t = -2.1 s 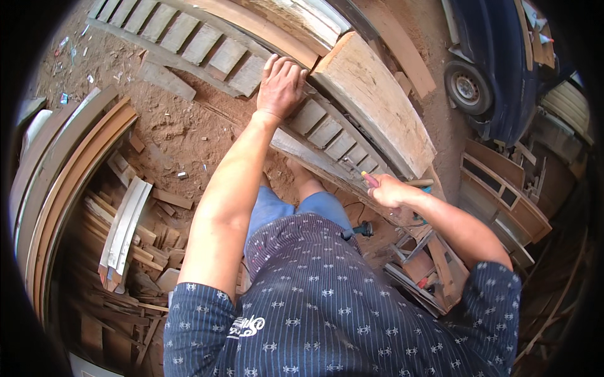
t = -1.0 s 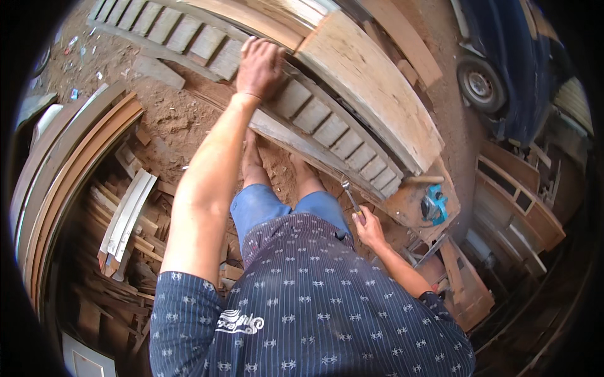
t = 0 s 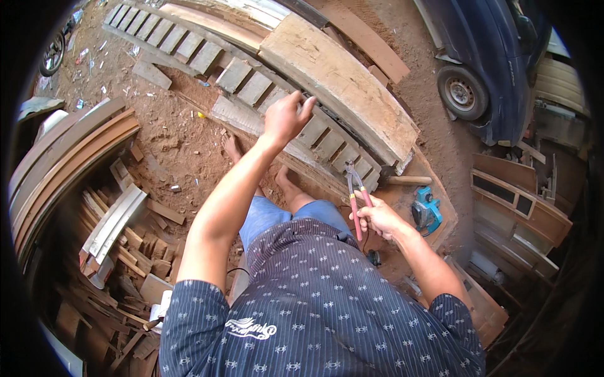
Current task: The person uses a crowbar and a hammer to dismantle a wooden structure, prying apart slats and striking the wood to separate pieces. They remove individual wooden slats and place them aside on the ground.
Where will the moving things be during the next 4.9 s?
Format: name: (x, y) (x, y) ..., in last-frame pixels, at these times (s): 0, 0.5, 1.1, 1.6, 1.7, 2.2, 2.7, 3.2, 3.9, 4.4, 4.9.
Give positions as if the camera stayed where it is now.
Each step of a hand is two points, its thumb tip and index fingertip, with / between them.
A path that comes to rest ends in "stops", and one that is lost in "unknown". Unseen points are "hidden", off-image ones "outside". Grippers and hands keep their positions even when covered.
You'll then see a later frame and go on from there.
red-handled pincers: (358, 192) (336, 194) (335, 186) (341, 179) (348, 183) (374, 190) (382, 191) (374, 208) (375, 208) (371, 213) (369, 191)
long grey slatted wooden panel: (228, 74) (232, 74) (230, 72) (229, 73) (230, 73) (230, 71) (238, 73) (235, 75) (236, 82) (237, 85) (232, 74)
left hand: (313, 100)/(298, 108) (307, 95)/(299, 95) (307, 98)/(302, 99) (304, 98)/(301, 97) (303, 98)/(300, 97) (308, 90)/(299, 93) (341, 136)/(349, 147) (357, 128)/(345, 130) (354, 132)/(345, 132) (351, 130)/(342, 131) (333, 130)/(323, 137)
right hand: (360, 213)/(356, 195) (337, 202)/(338, 202) (334, 183)/(335, 192) (342, 185)/(343, 183) (348, 192)/(346, 188) (375, 210)/(376, 186) (391, 209)/(390, 185) (384, 222)/(370, 213) (384, 218)/(373, 206) (371, 222)/(364, 221) (369, 208)/(365, 198)

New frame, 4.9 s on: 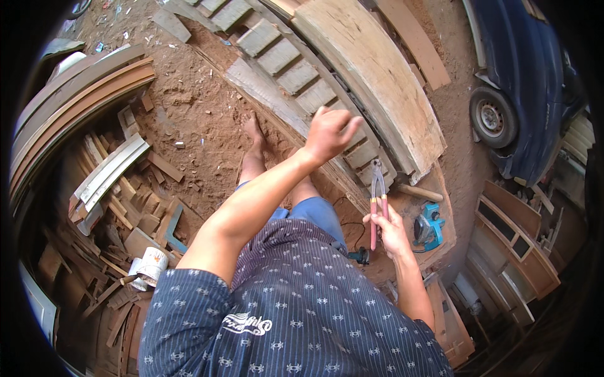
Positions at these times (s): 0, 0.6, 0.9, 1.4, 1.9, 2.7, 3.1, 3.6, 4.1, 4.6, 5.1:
red-handled pincers: (378, 196) (349, 143) (347, 123) (355, 119) (353, 113) (354, 120) (374, 149) (377, 166) (364, 184) (334, 169) (272, 212)
long grey slatted wooden panel: (255, 35) (256, 34) (257, 42) (269, 56) (271, 57) (275, 57) (283, 70) stops
left hand: (356, 120)/(343, 126) (267, 46)/(255, 63) (271, 50)/(261, 69) (287, 67)/(274, 87) (290, 66)/(279, 85) (291, 65)/(280, 82) (298, 78)/(270, 84) (296, 81)/(275, 87) (288, 81)/(265, 85) (264, 122)/(289, 119) (180, 201)/(183, 203)
right hand: (373, 215)/(371, 202) (369, 172)/(357, 140) (373, 149)/(357, 118) (360, 129)/(369, 101) (362, 128)/(363, 102) (357, 126)/(380, 110) (389, 154)/(399, 149) (385, 175)/(392, 164) (365, 193)/(370, 187) (347, 191)/(352, 162) (287, 233)/(274, 206)

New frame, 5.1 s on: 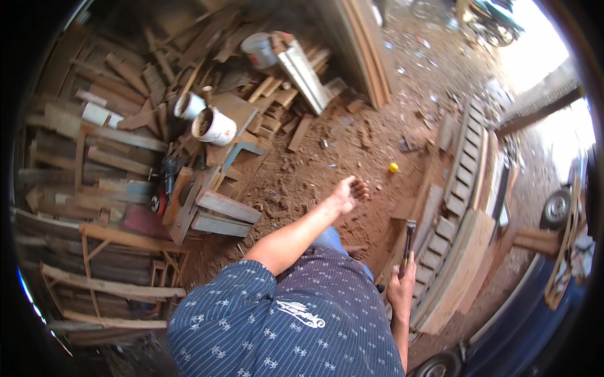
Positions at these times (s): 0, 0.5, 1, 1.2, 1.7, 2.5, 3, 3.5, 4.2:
red-handled pincers: (407, 253) (381, 225) (392, 244) (416, 253) (431, 257) (434, 257) (441, 269) (450, 269) (441, 270)
left hand: (350, 175)/(357, 180) (191, 135)/(205, 137) (300, 152)/(300, 161) (340, 150)/(336, 157) (448, 201)/(433, 180) (449, 202)/(433, 186) (455, 206)/(439, 188) (458, 205)/(444, 185) (458, 204)/(443, 180)
right hand: (395, 268)/(411, 252) (371, 236)/(376, 229) (387, 249)/(389, 244) (405, 255)/(407, 250) (432, 265)/(425, 259) (436, 257)/(431, 252) (437, 274)/(439, 268) (447, 283)/(457, 267) (439, 275)/(447, 272)

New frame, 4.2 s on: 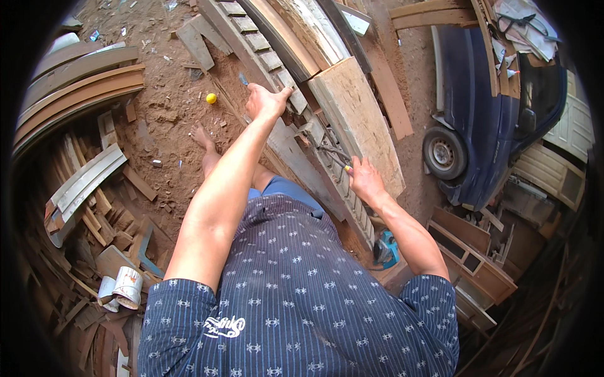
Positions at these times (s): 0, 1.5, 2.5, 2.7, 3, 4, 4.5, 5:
red-handled pincers: (347, 164) (353, 146) (329, 189) (340, 183) (310, 165) (279, 55) (270, 32) (263, 29)
long grey slatted wooden panel: (308, 123) (307, 125) (302, 133) (301, 130) (301, 130) (303, 134) (295, 124) (291, 121)
left hand: (290, 92)/(247, 88) (290, 95)/(250, 89) (276, 102)/(252, 102) (271, 113)/(257, 114) (285, 124)/(289, 125) (240, 31)/(220, 52) (244, 30)/(227, 50) (242, 29)/(227, 51)
right hand: (349, 172)/(355, 158) (357, 151)/(366, 136) (331, 198)/(338, 194) (336, 190)/(342, 184) (315, 177)/(318, 167) (285, 61)/(302, 47) (283, 35)/(285, 31) (268, 27)/(283, 16)

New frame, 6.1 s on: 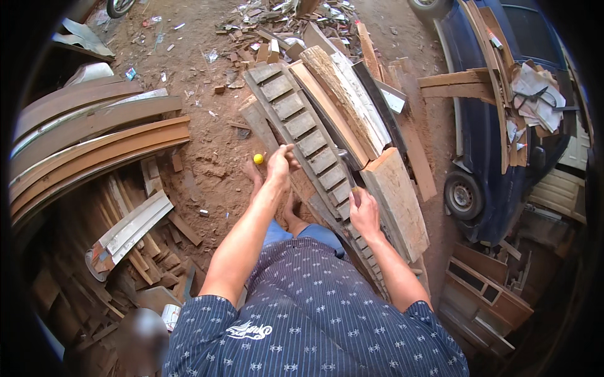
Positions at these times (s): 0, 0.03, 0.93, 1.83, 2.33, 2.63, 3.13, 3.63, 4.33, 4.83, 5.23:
red-handled pincers: (354, 187) (351, 184) (334, 127) (327, 120) (343, 167) (321, 181) (327, 161) (332, 120) (311, 104) (321, 116) (317, 171)
left hand: (281, 143)/(292, 146) (284, 144)/(296, 146) (305, 125)/(289, 135) (307, 126)/(289, 138) (305, 126)/(289, 137) (289, 128)/(281, 137) (269, 130)/(284, 130) (291, 112)/(276, 123) (295, 112)/(283, 127) (292, 112)/(279, 127) (277, 117)/(274, 129)
right hand: (351, 199)/(356, 189) (351, 197)/(355, 184) (336, 136)/(346, 112) (331, 123)/(338, 111) (345, 173)/(356, 172) (322, 190)/(329, 196) (333, 175)/(343, 148) (341, 126)/(349, 102) (323, 100)/(325, 97) (328, 118)/(343, 110) (319, 177)/(326, 181)

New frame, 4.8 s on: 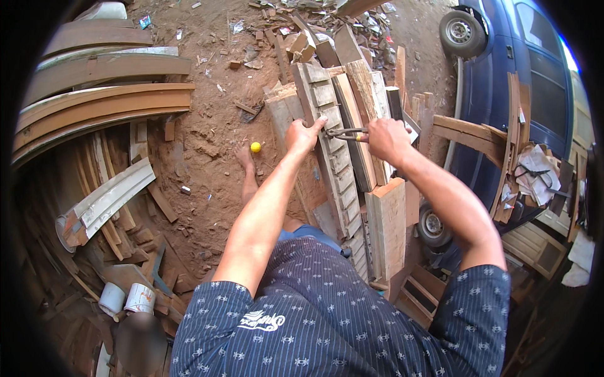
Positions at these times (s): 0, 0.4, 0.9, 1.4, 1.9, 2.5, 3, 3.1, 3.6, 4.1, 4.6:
red-handled pincers: (357, 135) (334, 183) (347, 164) (349, 120) (336, 87) (336, 120) (357, 110) (348, 104) (328, 83) (337, 111) (353, 119)
left hand: (326, 120)/(303, 128) (308, 119)/(297, 128) (294, 118)/(312, 118) (321, 107)/(298, 109) (324, 110)/(304, 115) (294, 98)/(297, 117) (298, 91)/(300, 112) (298, 85)/(300, 110) (304, 82)/(296, 101) (304, 81)/(299, 95) (279, 78)/(299, 81)
right hand: (364, 139)/(379, 136) (335, 191)/(340, 195) (351, 177)/(363, 154) (359, 139)/(350, 128) (353, 97)/(345, 92) (339, 133)/(337, 133) (369, 123)/(362, 112) (365, 115)/(355, 108) (349, 91)/(340, 92) (339, 126)/(339, 123) (356, 132)/(357, 121)

